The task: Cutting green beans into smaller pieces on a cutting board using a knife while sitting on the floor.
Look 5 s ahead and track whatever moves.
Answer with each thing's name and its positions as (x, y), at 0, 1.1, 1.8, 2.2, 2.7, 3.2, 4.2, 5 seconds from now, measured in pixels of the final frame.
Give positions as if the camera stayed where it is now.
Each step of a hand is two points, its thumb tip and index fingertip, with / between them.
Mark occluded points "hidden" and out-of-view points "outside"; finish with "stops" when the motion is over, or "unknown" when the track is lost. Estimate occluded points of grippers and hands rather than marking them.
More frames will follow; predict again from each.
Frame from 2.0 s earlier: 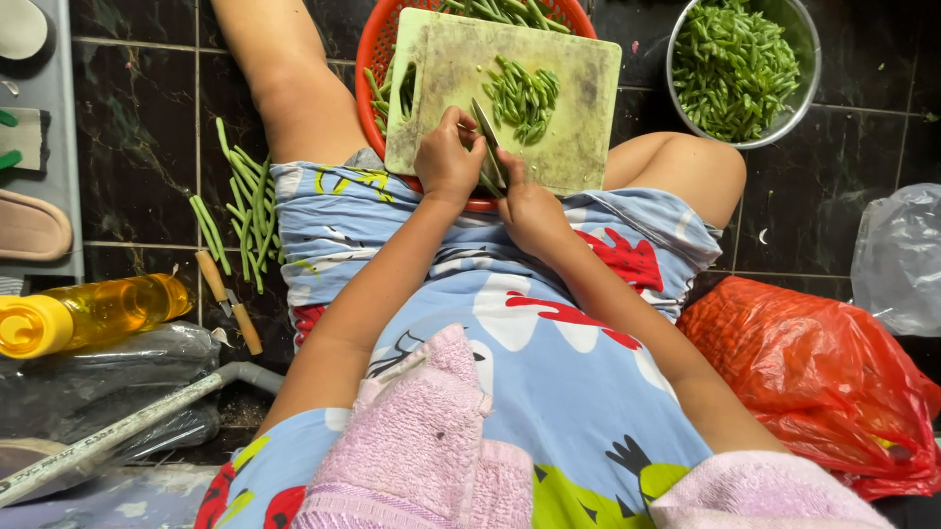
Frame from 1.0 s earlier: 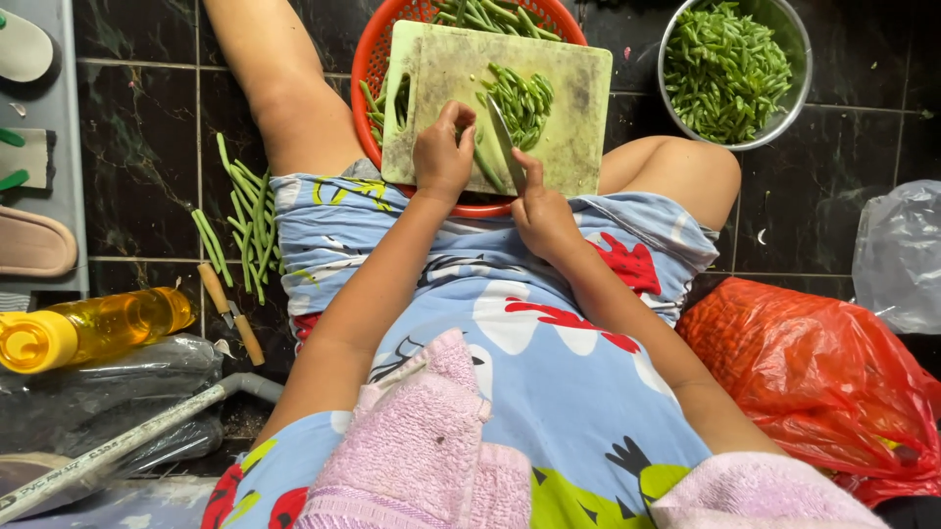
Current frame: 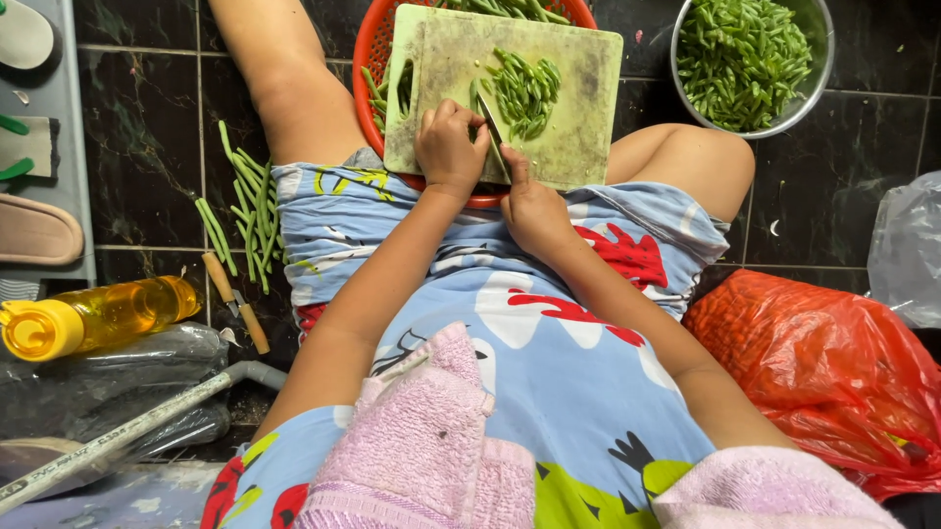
kitchen knife: (491, 131) (515, 138) (493, 130) (483, 119) (491, 133) (471, 110) (485, 131) (476, 127)
green bean pod: (473, 118) (478, 113) (474, 145) (478, 146) (477, 142) (478, 146) (475, 134) (473, 137)
left hand: (483, 131)/(478, 128) (482, 120)/(481, 120) (470, 127)/(470, 115) (475, 121)/(471, 114) (472, 117)/(469, 113) (470, 117)/(469, 110) (470, 122)/(469, 116) (470, 128)/(468, 117)
right hand: (508, 196)/(504, 154) (535, 188)/(527, 142) (511, 189)/(502, 138) (498, 183)/(495, 136) (503, 192)/(500, 144) (489, 168)/(482, 123) (504, 189)/(501, 144) (493, 186)/(490, 141)

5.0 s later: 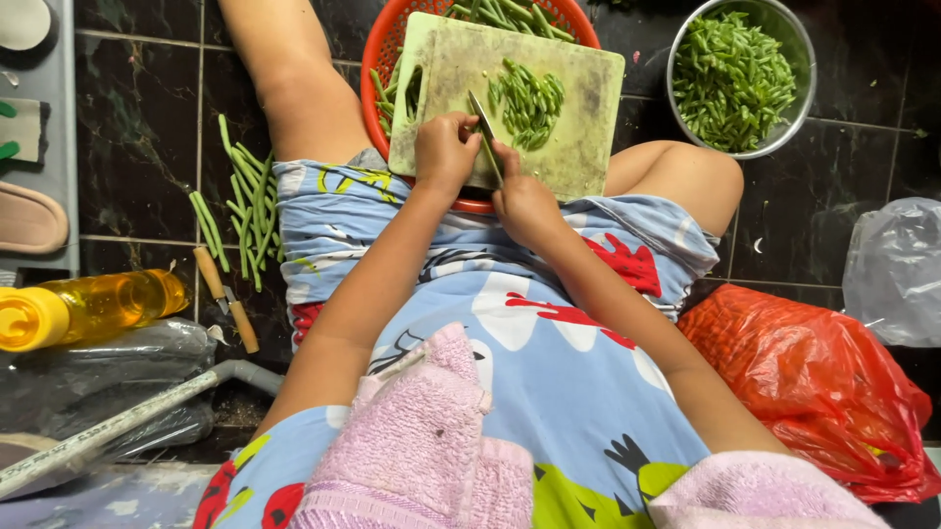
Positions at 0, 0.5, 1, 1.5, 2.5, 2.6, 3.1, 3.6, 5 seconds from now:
kitchen knife: (485, 132) (495, 139) (481, 117) (490, 138) (496, 137) (493, 138) (494, 140) (493, 140) (512, 133)
green bean pod: (479, 143) (480, 130) (480, 134) (483, 125) stops
right hand: (499, 190)/(498, 147) (507, 197)/(505, 151) (495, 178)/(491, 134) (506, 199)/(504, 155) (508, 200)/(508, 152) (507, 200)/(505, 153) (510, 196)/(509, 153) (509, 200)/(505, 156) (523, 192)/(523, 148)

